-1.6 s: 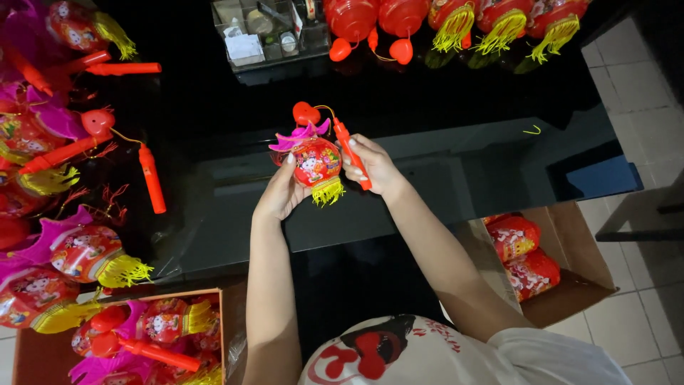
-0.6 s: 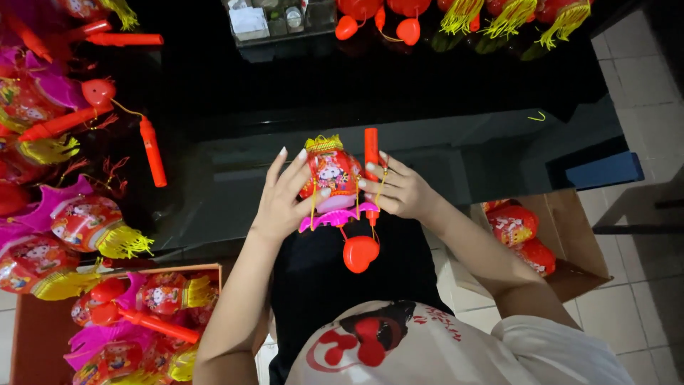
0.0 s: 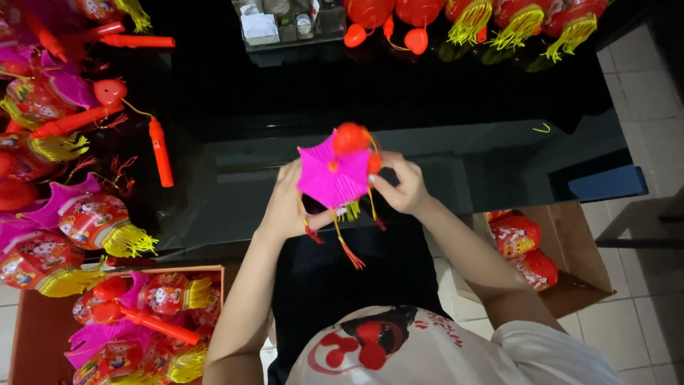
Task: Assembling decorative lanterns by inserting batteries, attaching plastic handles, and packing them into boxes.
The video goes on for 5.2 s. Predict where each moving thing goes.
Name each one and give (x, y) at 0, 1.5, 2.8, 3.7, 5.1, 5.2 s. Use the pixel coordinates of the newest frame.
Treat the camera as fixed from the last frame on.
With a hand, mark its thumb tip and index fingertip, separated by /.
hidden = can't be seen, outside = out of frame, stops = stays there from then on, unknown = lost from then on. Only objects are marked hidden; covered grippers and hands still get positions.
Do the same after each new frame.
red lantern with pink roof and yellow tassel: (333, 176) (219, 154) stops
red plastic lantern handle: (374, 164) (363, 154) (357, 144) stops
left hand: (343, 213)/(323, 161) (345, 128)/(351, 117) (326, 126)/(328, 116) (325, 126)/(327, 116) (317, 123)/(320, 116) (315, 123)/(318, 116)
right hand: (367, 176)/(375, 163) (366, 152)/(358, 141) (360, 154)/(371, 144) (364, 153)/(363, 156) (363, 155)/(370, 150) (361, 156)/(370, 149)

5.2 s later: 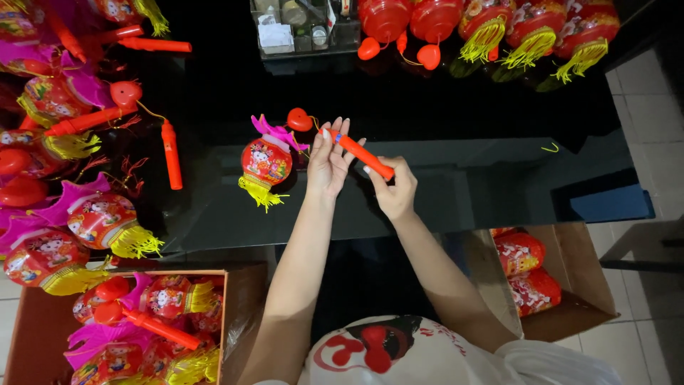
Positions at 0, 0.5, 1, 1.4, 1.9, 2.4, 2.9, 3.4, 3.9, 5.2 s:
red plastic lantern handle: (363, 156) (332, 183) (347, 137) (380, 109) (357, 160) (364, 140) (365, 140) (379, 163) (356, 156) (352, 158)
pair of blue and white batteries: (338, 138) (330, 148) (338, 171) (342, 161) (343, 154) (354, 141) stops
left hand: (325, 132)/(328, 125) (316, 133)/(324, 128) (332, 134)/(344, 130) (334, 135)/(344, 132) (328, 137)/(336, 132) (318, 135)/(325, 130) stops
right hand: (369, 167)/(379, 160) (334, 200)/(326, 200) (344, 118)/(351, 115) (395, 87)/(393, 91) (340, 163)/(349, 144) (351, 149)/(356, 136) (354, 146)/(361, 124) (374, 168)/(384, 161) (360, 169)/(364, 161) (357, 170)/(360, 161)

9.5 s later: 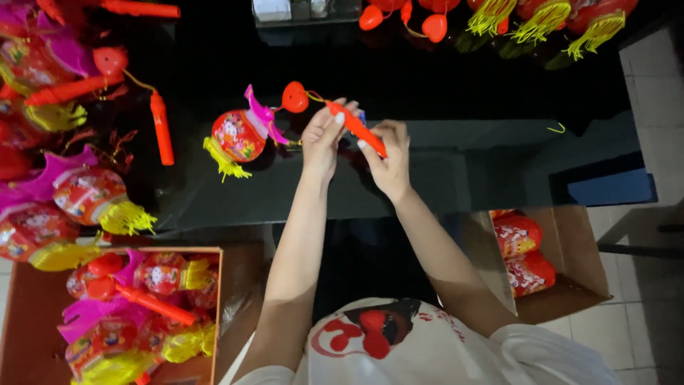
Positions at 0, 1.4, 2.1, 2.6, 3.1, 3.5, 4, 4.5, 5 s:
red lantern with pink roof and yellow tassel: (239, 135) (35, 316) (34, 324) (33, 331) stops
red lantern with pink roof and yellow tassel: (89, 192) hidden (93, 194) (101, 162) (186, 109) (352, 127) (348, 124) (314, 111) (324, 116)
red plastic lantern handle: hidden hidden hidden hidden hidden (288, 152) (309, 160) (291, 168) (296, 173)
red lantern with pink roof and yellow tassel: (30, 230) (30, 230) (30, 230) (31, 212) (3, 241) (29, 238) stops
left hand: (344, 116)/(343, 100) outside/(6, 341) (40, 289)/outside (79, 228)/(15, 184) (114, 205)/outside (278, 181)/(271, 119) (280, 95)/(295, 95) (307, 131)/(299, 110) (332, 147)/(309, 102)

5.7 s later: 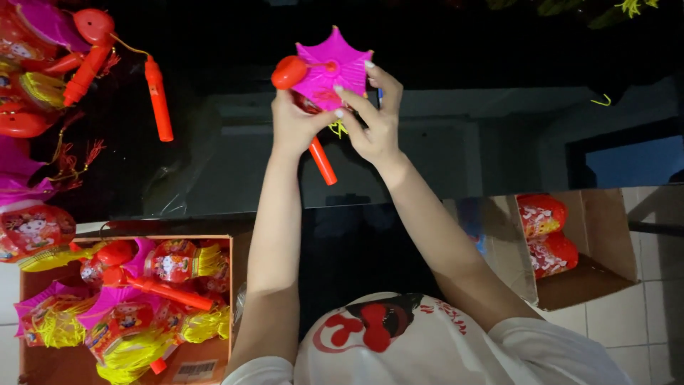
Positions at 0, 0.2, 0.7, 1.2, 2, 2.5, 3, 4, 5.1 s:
red lantern with pink roof and yellow tassel: (333, 83) (330, 81) (330, 80) (347, 88) (294, 129) (290, 161) (296, 80) (310, 92) (310, 95)
red plastic lantern handle: (316, 150) (315, 150) (309, 151) (285, 148) (338, 124) (360, 99) (392, 57) (393, 70) (388, 81)
left hand: (342, 109)/(310, 75) (340, 107)/(306, 71) (333, 108)/(302, 69) (288, 92)/(306, 88) (258, 109)/(257, 86) (303, 181)/(276, 109) (290, 92)/(288, 66) (301, 114)/(298, 68) (304, 115)/(297, 72)
right hand: (341, 105)/(342, 90) (345, 107)/(345, 104) (324, 122)/(357, 70) (354, 99)/(377, 64) (348, 151)/(348, 128) (375, 129)/(356, 105) (397, 73)/(378, 49) (392, 76)/(387, 61) (396, 71)/(374, 82)

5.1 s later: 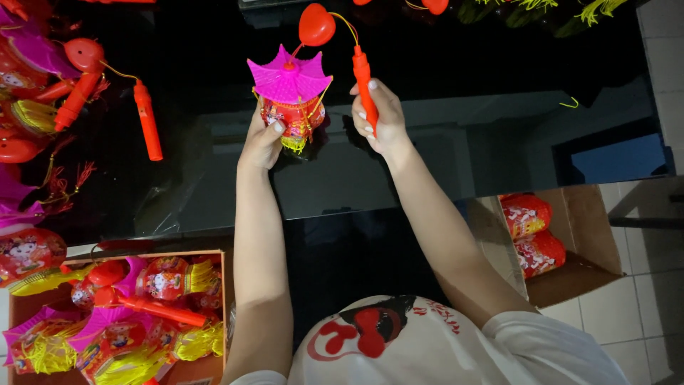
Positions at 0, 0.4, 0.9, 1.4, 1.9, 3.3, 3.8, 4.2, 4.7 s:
red lantern with pink roof and yellow tassel: (292, 107) (292, 108) (292, 107) (292, 108) (274, 115) (326, 140) (338, 161) (326, 129) (294, 76)
red plastic lantern handle: (366, 91) (364, 91) (365, 91) (365, 90) (351, 101) (364, 129) (381, 158) (384, 114) (345, 101)
left hand: (287, 126)/(279, 86) (286, 127)/(279, 85) (286, 125)/(278, 84) (286, 125)/(276, 84) (278, 117)/(264, 105) (340, 178)/(307, 127) (339, 165)/(328, 169) (334, 170)/(294, 92) (283, 90)/(282, 64)
right hand: (372, 81)/(352, 92) (372, 82)/(353, 92) (372, 80)/(353, 95) (371, 80)/(352, 94) (353, 96)/(337, 91) (354, 139)/(354, 119) (365, 184)/(380, 163) (380, 127)/(368, 97) (348, 95)/(334, 101)

